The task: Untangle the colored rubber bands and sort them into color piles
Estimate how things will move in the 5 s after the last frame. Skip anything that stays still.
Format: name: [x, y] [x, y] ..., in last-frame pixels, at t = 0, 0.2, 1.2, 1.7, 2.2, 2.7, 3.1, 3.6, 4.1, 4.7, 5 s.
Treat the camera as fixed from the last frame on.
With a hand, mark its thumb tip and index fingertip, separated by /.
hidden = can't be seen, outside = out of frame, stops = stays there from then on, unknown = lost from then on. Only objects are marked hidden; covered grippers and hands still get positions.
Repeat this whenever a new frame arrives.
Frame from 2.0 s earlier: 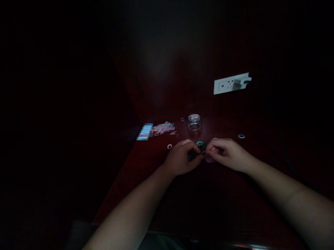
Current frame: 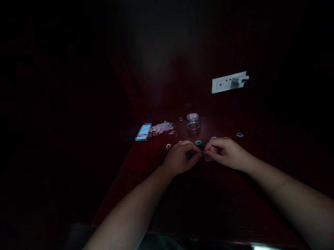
right hand: [205, 153]/[207, 156] [205, 153]/[207, 156] [206, 152]/[208, 154] [205, 153]/[207, 156] [205, 152]/[207, 155] [211, 148]/[211, 151] [208, 152]/[209, 152] [206, 156]/[208, 158] [207, 154]/[210, 157] [211, 153]/[213, 155] [211, 153]/[212, 156]

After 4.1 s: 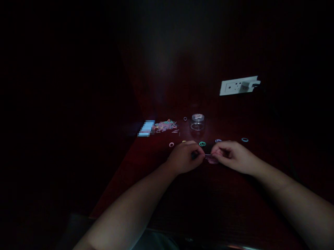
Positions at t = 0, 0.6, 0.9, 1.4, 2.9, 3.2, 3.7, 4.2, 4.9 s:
yellow rubber band: hidden hidden hidden hidden hidden hidden [170, 133] [170, 135] [198, 145]
left hand: [203, 156]/[203, 157] [201, 155]/[202, 156] [201, 155]/[202, 156] [201, 154]/[202, 156] [169, 136]/[173, 133] [169, 137]/[173, 133] [169, 136]/[171, 132] [167, 138]/[172, 135] [193, 145]/[194, 145]
right hand: [211, 156]/[214, 159] [215, 155]/[216, 158] [214, 156]/[216, 158] [215, 155]/[218, 158] [221, 140]/[221, 145] [221, 140]/[221, 146] [219, 141]/[220, 147] [219, 142]/[220, 148] [209, 153]/[211, 153]

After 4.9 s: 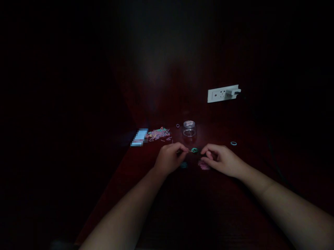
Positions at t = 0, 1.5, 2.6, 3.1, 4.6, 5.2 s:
yellow rubber band: [190, 151] [200, 161] [201, 158] [200, 159] [197, 156] [186, 151]
left hand: [186, 152]/[187, 152] [196, 161]/[197, 159] [196, 158]/[196, 152] [196, 160]/[198, 156] [192, 158]/[192, 156] [181, 152]/[181, 151]

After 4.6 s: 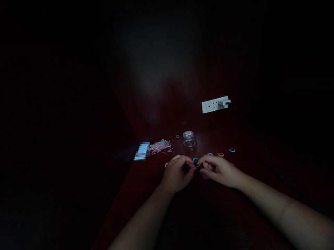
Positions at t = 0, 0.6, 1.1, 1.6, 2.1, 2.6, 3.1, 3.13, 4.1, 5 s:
yellow rubber band: [197, 166] [187, 162] [170, 168] [166, 170] [166, 171] [167, 172] [168, 175] [167, 175] [167, 178] [168, 180]
left hand: [193, 168]/[193, 166] [182, 163]/[182, 162] [167, 168]/[169, 168] [163, 171]/[164, 171] [164, 171]/[164, 172] [164, 172]/[165, 172] [164, 175]/[165, 175] [164, 175]/[165, 175] [164, 181]/[167, 177] [165, 182]/[168, 178]
right hand: [200, 171]/[200, 168] [203, 165]/[206, 168] [203, 166]/[207, 170] [204, 165]/[208, 168] stops

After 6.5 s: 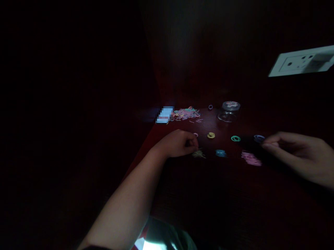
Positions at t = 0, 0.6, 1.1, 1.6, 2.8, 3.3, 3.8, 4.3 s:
left hand: [196, 149]/[197, 149] [194, 148]/[198, 148] [192, 150]/[198, 149] [192, 151]/[197, 149] [192, 152]/[198, 149] [191, 146]/[198, 145] [185, 128]/[189, 123] [188, 126]/[192, 124]

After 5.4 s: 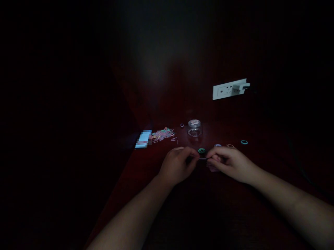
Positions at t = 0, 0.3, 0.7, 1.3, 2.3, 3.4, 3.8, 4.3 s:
left hand: [197, 159]/[198, 158] [198, 160]/[200, 159] [197, 160]/[200, 158] [199, 160]/[201, 158] [204, 159]/[206, 154] [202, 162]/[206, 157] [203, 162]/[206, 157] [204, 162]/[201, 162]
right hand: [208, 160]/[208, 162] [207, 161]/[209, 164] [208, 160]/[210, 164] [209, 160]/[211, 163] [211, 158]/[210, 154] [209, 162]/[211, 162] [209, 165]/[210, 162] [209, 163]/[212, 165]

